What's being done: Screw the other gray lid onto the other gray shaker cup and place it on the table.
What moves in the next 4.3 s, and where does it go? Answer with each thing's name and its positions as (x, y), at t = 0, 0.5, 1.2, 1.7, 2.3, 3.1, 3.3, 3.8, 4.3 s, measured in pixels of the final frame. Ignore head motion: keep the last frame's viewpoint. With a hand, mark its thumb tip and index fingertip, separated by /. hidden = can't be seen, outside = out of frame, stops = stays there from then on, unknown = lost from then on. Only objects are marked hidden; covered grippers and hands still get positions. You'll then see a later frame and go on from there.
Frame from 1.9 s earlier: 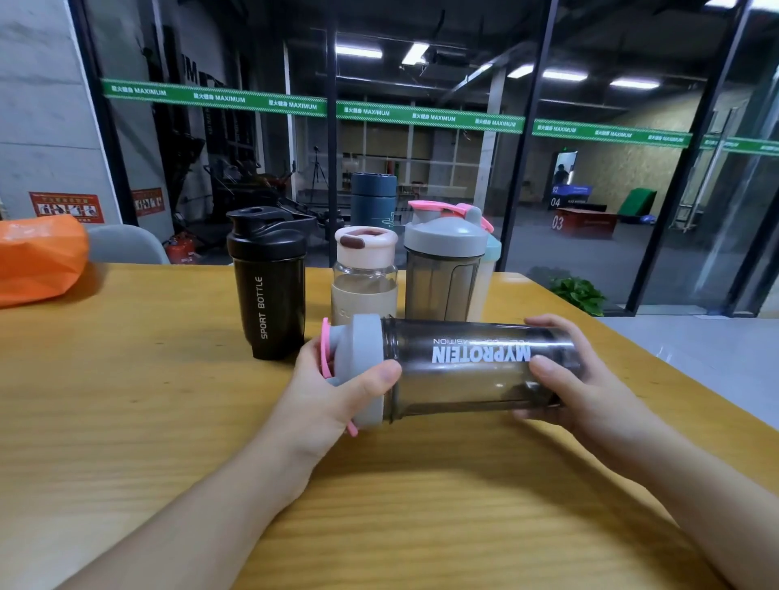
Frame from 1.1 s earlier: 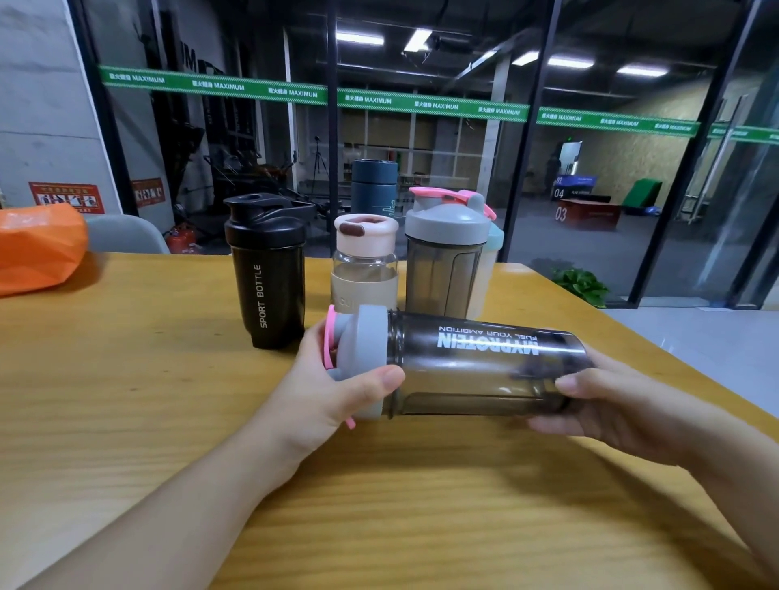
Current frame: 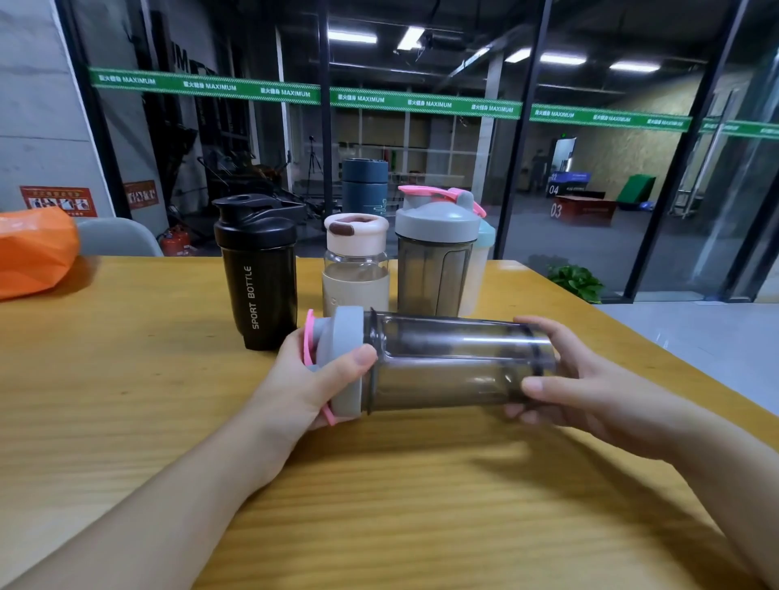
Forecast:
gray shaker cup with gray and pink lid: (432, 362) (433, 364) (442, 372) (426, 359) (437, 367) (428, 362) (425, 357) (442, 370) (447, 376)
left hand: (373, 362)/(353, 323) (369, 362)/(357, 330) (382, 377)/(363, 323) (357, 343)/(354, 338) (364, 351)/(365, 338) (366, 360)/(353, 323) (358, 343)/(359, 330) (364, 350)/(366, 340) (372, 364)/(362, 331)
right hand: (514, 398)/(499, 328) (530, 383)/(503, 339) (543, 338)/(517, 410) (506, 409)/(508, 306) (541, 374)/(516, 351) (523, 338)/(491, 380) (500, 395)/(512, 294) (534, 383)/(518, 334) (530, 345)/(505, 378)

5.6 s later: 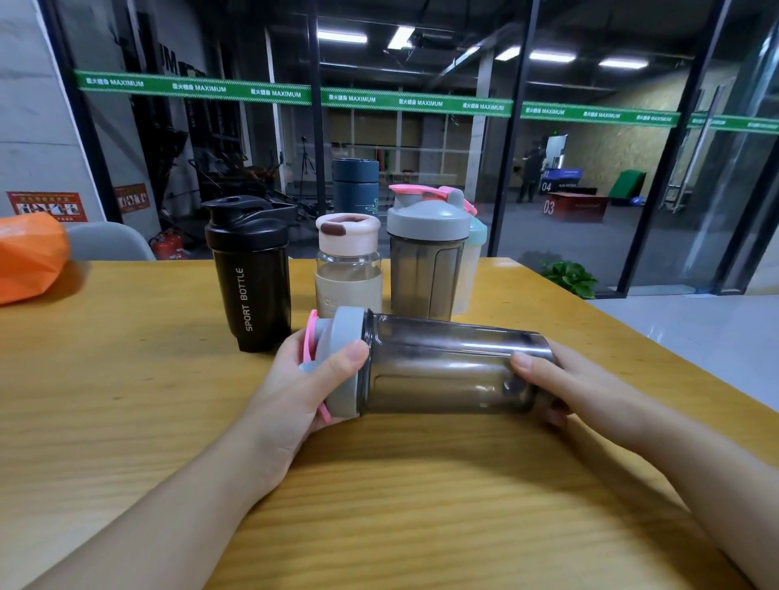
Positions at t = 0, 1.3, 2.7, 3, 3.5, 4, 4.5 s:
gray shaker cup with gray and pink lid: (428, 365) (427, 356) (432, 362) (433, 362) (424, 360) (416, 351) (484, 300)
left hand: (362, 358)/(351, 324) (345, 337)/(351, 327) (365, 358)/(351, 323) (377, 344)/(350, 315) (373, 386)/(336, 297) (399, 366)/(329, 283) (372, 338)/(347, 259)
right hand: (520, 359)/(503, 368) (506, 406)/(505, 307) (506, 362)/(497, 327) (518, 361)/(496, 332) (495, 358)/(482, 363) (454, 409)/(462, 306) (477, 381)/(510, 292)

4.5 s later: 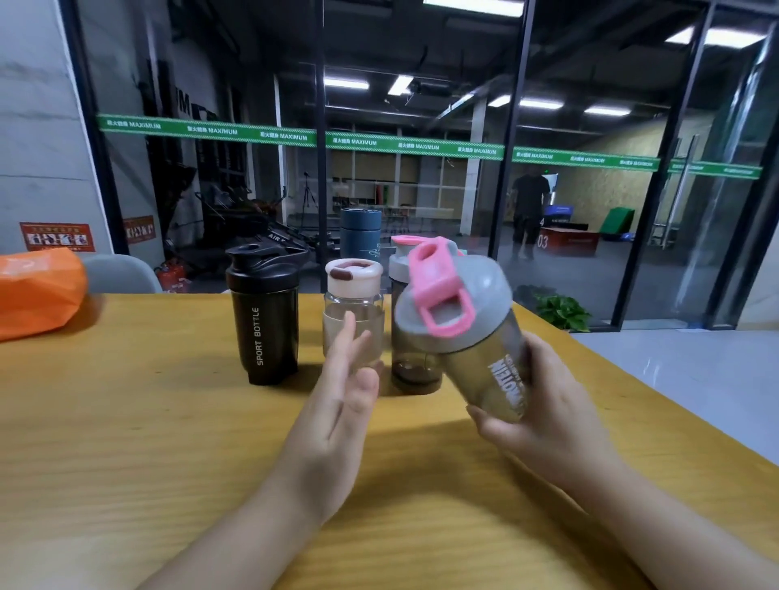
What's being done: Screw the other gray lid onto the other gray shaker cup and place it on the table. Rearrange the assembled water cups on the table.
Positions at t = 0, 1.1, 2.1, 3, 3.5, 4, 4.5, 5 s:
gray shaker cup with gray and pink lid: (475, 341) (521, 355) (529, 352) (524, 331) (517, 329) (519, 327) (530, 338) (575, 350)
dark blue patterned thermos: (360, 236) (360, 236) (360, 236) (361, 250) (361, 257) (358, 231) (401, 134) (520, 187)
left hand: (380, 378)/(357, 308) (391, 402)/(367, 352) (394, 413)/(379, 363) (408, 215)/(398, 197) (385, 222)/(346, 219) (380, 194)/(338, 177) (405, 65)/(362, 63) (539, 116)/(513, 125)
right hand: (469, 415)/(498, 334) (521, 409)/(518, 352) (507, 263)/(514, 262) (501, 243)/(493, 261) (489, 262)/(498, 274) (495, 257)/(491, 267) (494, 266)/(503, 268) (539, 276)/(546, 277)

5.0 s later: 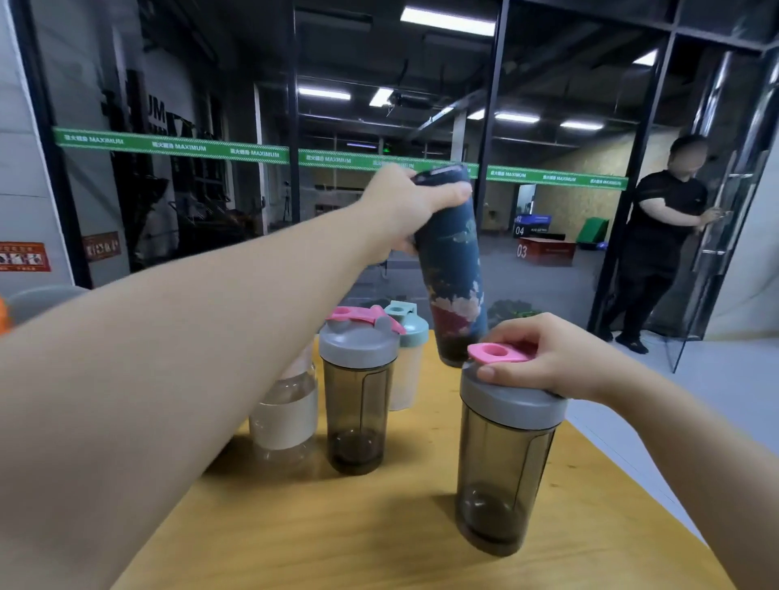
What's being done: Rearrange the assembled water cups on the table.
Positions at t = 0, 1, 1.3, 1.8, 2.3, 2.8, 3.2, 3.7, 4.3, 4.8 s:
gray shaker cup with gray and pink lid: (505, 453) (517, 441) (516, 440) (512, 437) (500, 426) (494, 436) (488, 467) stops
gray shaker cup with gray and pink lid: (358, 391) (358, 391) (358, 391) (358, 391) (359, 390) (363, 405) (405, 495) (470, 515) (535, 515) (560, 510)
dark blue patterned thermos: (450, 265) (468, 362) (469, 363) (470, 358) (463, 374) stops
left hand: (468, 191)/(447, 193) (495, 305)/(466, 295) (503, 308)/(469, 292) (496, 292)/(461, 281) (395, 317)/(361, 304) (387, 334)/(371, 336) (443, 368)/(429, 341) (486, 399)/(479, 355) (524, 422)/(527, 382) (469, 385)/(463, 344)
right hand: (465, 372)/(478, 365) (479, 369)/(484, 364) (477, 370)/(484, 364) (474, 364)/(479, 355) (479, 339)/(474, 329) (450, 343)/(452, 308) (416, 384)/(401, 348) (488, 406)/(456, 379) (581, 406)/(520, 393) (487, 382)/(493, 382)

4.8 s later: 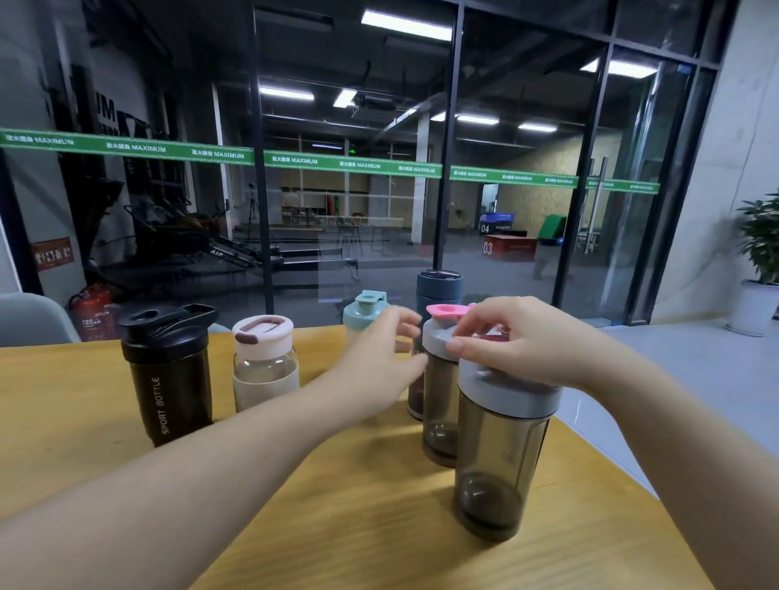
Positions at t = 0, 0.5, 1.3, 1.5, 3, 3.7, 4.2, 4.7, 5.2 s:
frosted shaker with teal lid: (364, 316) (364, 316) (364, 316) (364, 316) (375, 383) (368, 438) (369, 457) stops
left hand: (430, 350)/(425, 318) (472, 491)/(417, 386) (457, 486)/(424, 379) (402, 395)/(407, 355) (373, 330)/(366, 317) (367, 369)/(355, 352) (370, 384)/(356, 362) (314, 326)/(304, 313) (295, 327)/(260, 320)
right hand: (441, 342)/(448, 344) (442, 366)/(459, 371) (434, 298)/(439, 315) (438, 307)/(426, 311) stops

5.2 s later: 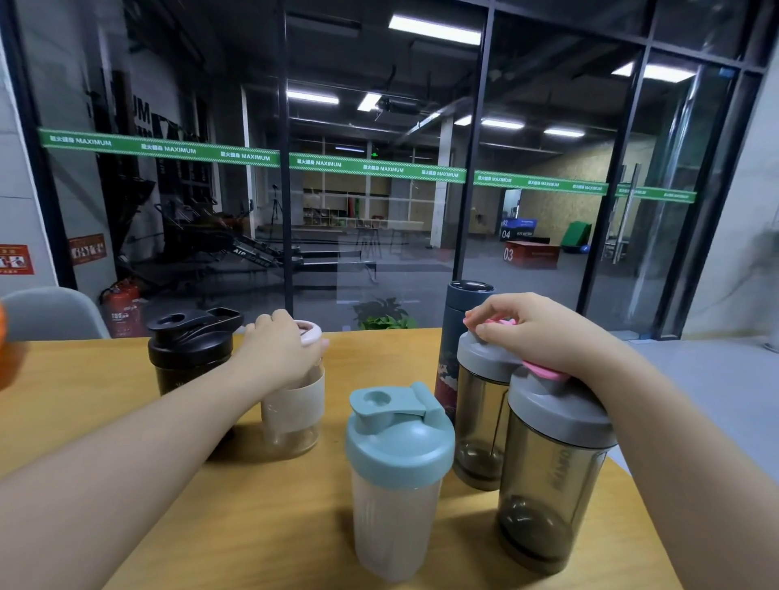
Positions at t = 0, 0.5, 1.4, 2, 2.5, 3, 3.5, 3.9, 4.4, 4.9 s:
glass bottle with pale pink lid and sleeve: (292, 394) (318, 398) (396, 370) stops
black sport bottle: (192, 358) (192, 358) (192, 358) (192, 358) (192, 358) (191, 386) (204, 393) (223, 389) (320, 378) (341, 367)
left hand: (320, 336)/(284, 326) (346, 344)/(318, 309) (409, 376)/(406, 326) (361, 345)/(361, 321) (272, 363)/(270, 296) (248, 350)/(229, 299) (267, 346)/(270, 309) (285, 373)/(288, 306) (347, 366)/(346, 300) (364, 351)/(346, 293)

